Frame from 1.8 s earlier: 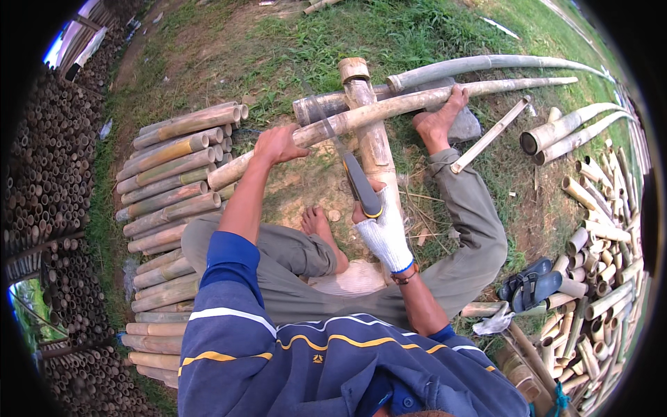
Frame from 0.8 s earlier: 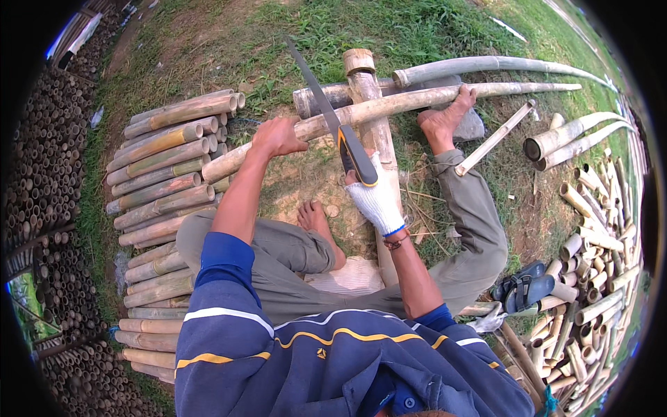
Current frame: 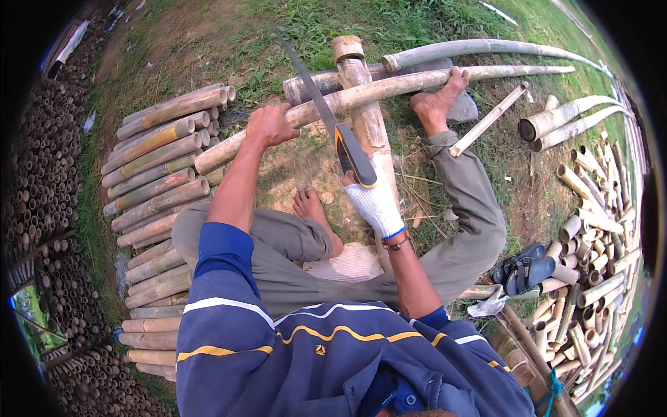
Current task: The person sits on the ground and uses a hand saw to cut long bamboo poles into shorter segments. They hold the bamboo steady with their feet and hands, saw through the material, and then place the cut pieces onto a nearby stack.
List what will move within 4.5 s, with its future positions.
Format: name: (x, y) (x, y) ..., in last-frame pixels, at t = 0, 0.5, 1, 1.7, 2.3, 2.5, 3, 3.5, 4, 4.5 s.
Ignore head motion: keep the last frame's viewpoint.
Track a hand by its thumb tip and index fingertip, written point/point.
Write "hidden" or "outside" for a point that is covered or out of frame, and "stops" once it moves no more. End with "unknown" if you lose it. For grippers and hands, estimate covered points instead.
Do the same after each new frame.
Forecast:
hand saw with black and yellow handle: (329, 120) (320, 96) (342, 133) (318, 88) (321, 112) (341, 148) (316, 80) (335, 131) (354, 184) (349, 175)
long bamboo pole: (375, 91) (377, 89) (379, 89) (375, 89) (378, 90) (379, 89) (382, 88) (390, 87) (375, 90) (374, 91)
right hand: (347, 185)/(357, 157) (333, 153)/(343, 130) (364, 200)/(373, 171) (327, 146)/(338, 118) (328, 171)/(340, 138) (354, 212)/(362, 179) (322, 134)/(335, 109) (342, 185)/(352, 153) (368, 254)/(379, 218) (365, 250)/(375, 214)

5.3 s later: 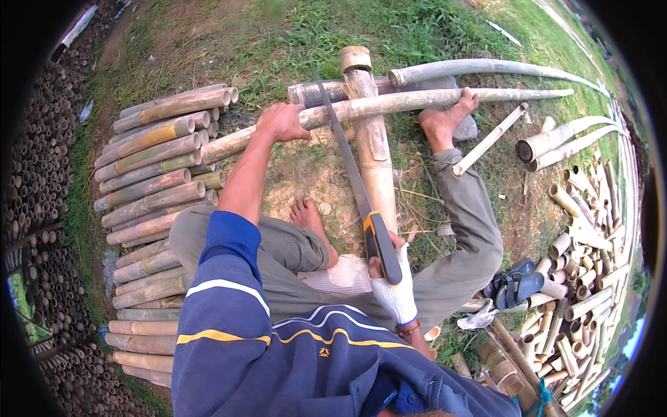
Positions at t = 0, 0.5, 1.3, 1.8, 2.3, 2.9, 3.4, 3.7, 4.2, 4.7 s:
hand saw with black and yellow handle: (356, 186) (336, 119) (336, 130) (336, 132) (332, 101) (362, 198) (360, 221) (336, 121) (361, 205) (363, 212)
long bamboo pole: (380, 104) (391, 105) (395, 105) (408, 104) (411, 103) (405, 104) (413, 100) (405, 100) stops
left hand: (304, 137)/(301, 108) (306, 139)/(298, 115) (300, 145)/(286, 123) (298, 146)/(283, 121) (298, 145)/(284, 122) (297, 143)/(286, 125) (294, 140)/(283, 123) (294, 139)/(284, 120) (297, 140)/(287, 123) (299, 140)/(290, 123)
right hand: (366, 246)/(378, 217) (331, 166)/(346, 137) (337, 174)/(346, 149) (334, 176)/(343, 151) (333, 145)/(346, 116) (365, 258)/(379, 224) (361, 280)/(374, 247) (338, 171)/(348, 145) (367, 272)/(381, 242) (368, 277)/(381, 247)

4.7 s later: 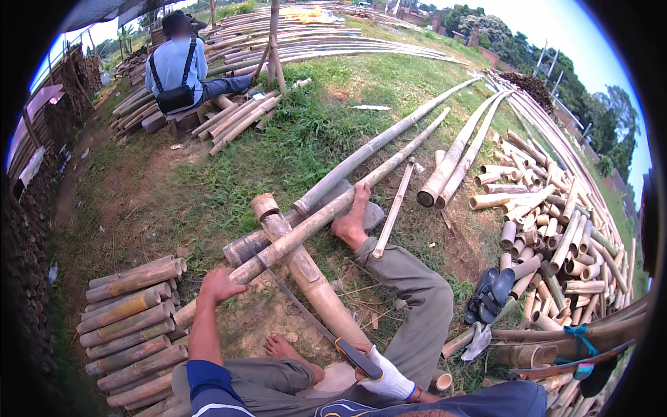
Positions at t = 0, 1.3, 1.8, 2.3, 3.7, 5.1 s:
hand saw with black and yellow handle: (318, 324) (309, 315) (272, 268) (270, 265) (268, 266) (275, 274)
left hand: (247, 290)/(235, 278) (247, 290)/(235, 279) (247, 288)/(233, 276) (248, 289)/(234, 276) (248, 290)/(235, 278) (262, 278)/(247, 261)
right hand: (349, 369)/(347, 343) (337, 358)/(337, 332) (288, 304)/(289, 282) (289, 304)/(289, 285) (284, 301)/(285, 280) (288, 307)/(290, 284)

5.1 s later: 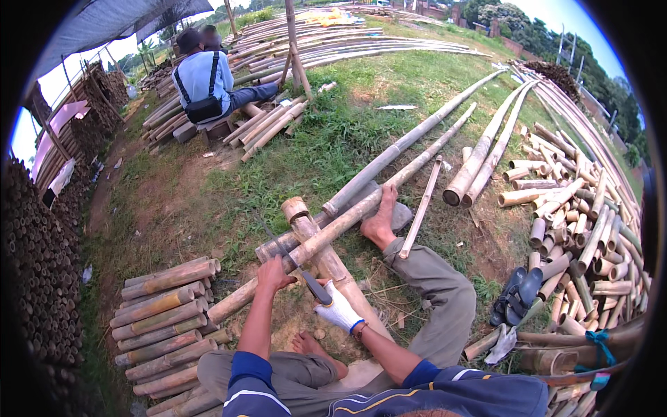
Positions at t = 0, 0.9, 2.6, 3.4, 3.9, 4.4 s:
hand saw with black and yellow handle: (303, 273) (299, 267) (308, 301) stops
long bamboo pole: (344, 222) (344, 222) (367, 203) (367, 203) (382, 190) (382, 190)
short bamboo segment: hidden hidden (277, 282) (340, 294) hidden hidden
left hand: (292, 277)/(278, 261) (292, 272)/(282, 263) (292, 266)/(282, 253) (252, 270)/(252, 276) (277, 263)/(269, 255) (308, 258)/(296, 241)
right hand: (315, 305)/(317, 283) (315, 300)/(316, 280) (323, 339)/(324, 317) (365, 320)/(358, 317) (533, 246)/(532, 237) (450, 289)/(456, 280)

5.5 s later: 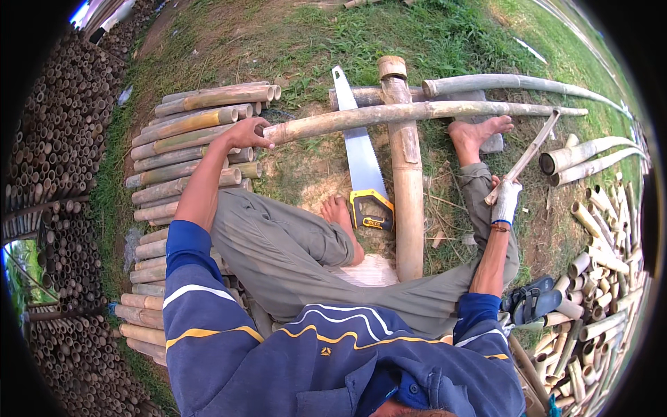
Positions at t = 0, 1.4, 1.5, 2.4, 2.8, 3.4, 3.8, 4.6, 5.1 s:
hand saw with black and yellow handle: (362, 162) (362, 162) (362, 162) (362, 162) (362, 162) (362, 162) (361, 167) (425, 242) (491, 235)
long bamboo pole: (417, 111) (443, 111) (443, 112) (441, 117) (412, 118) (400, 119) (407, 120) (416, 117) (411, 117)
thin bamboo measuring stick: (526, 156) (363, 121) (362, 121) (326, 123) (299, 126) (285, 131) (294, 131) (293, 128) (280, 132)
left hand: (273, 148)/(269, 127) (257, 126)/(258, 133) (259, 129)/(255, 130) (240, 168)/(247, 143) (246, 162)/(250, 128) (338, 143)/(339, 117) (365, 137)/(366, 115) (368, 138)/(368, 113) (354, 138)/(356, 114)
right hand: (505, 175)/(508, 174) (396, 121)/(394, 114) (391, 121)/(389, 114) (360, 126)/(354, 114) (338, 124)/(338, 113) (377, 183)/(376, 170) (361, 227)/(362, 218) (435, 305)/(442, 282) (501, 336)/(505, 299)

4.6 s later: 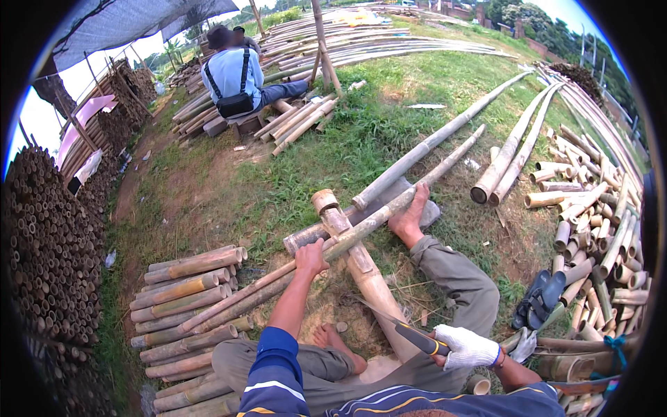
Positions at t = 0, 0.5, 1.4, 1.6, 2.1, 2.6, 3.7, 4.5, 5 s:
hand saw with black and yellow handle: (396, 324) (434, 290) (343, 263) (343, 265) (360, 286) (324, 240) (356, 287) (361, 289) (370, 300)
long bamboo pole: (360, 231) (356, 233) (335, 246) (328, 251) (332, 250) (342, 241) (349, 232) (348, 234) (354, 230)
thin bamboo measuring stick: (266, 280) (257, 286) (247, 289) (246, 289) (250, 288) (252, 284) hidden hidden hidden
left hand: (328, 267)/(320, 247) (317, 272)/(310, 252) (315, 271)/(310, 247) (316, 271)/(310, 251) (316, 272)/(310, 253) (317, 268)/(306, 243) (309, 268)/(305, 253) stops
right hand: (435, 365)/(431, 345) (497, 349)/(487, 323) (369, 301)/(369, 283) (377, 300)/(375, 287) (399, 327)/(405, 304) (343, 274)/(344, 251) (383, 332)/(382, 304) (392, 335)/(390, 308) (392, 345)/(393, 317)

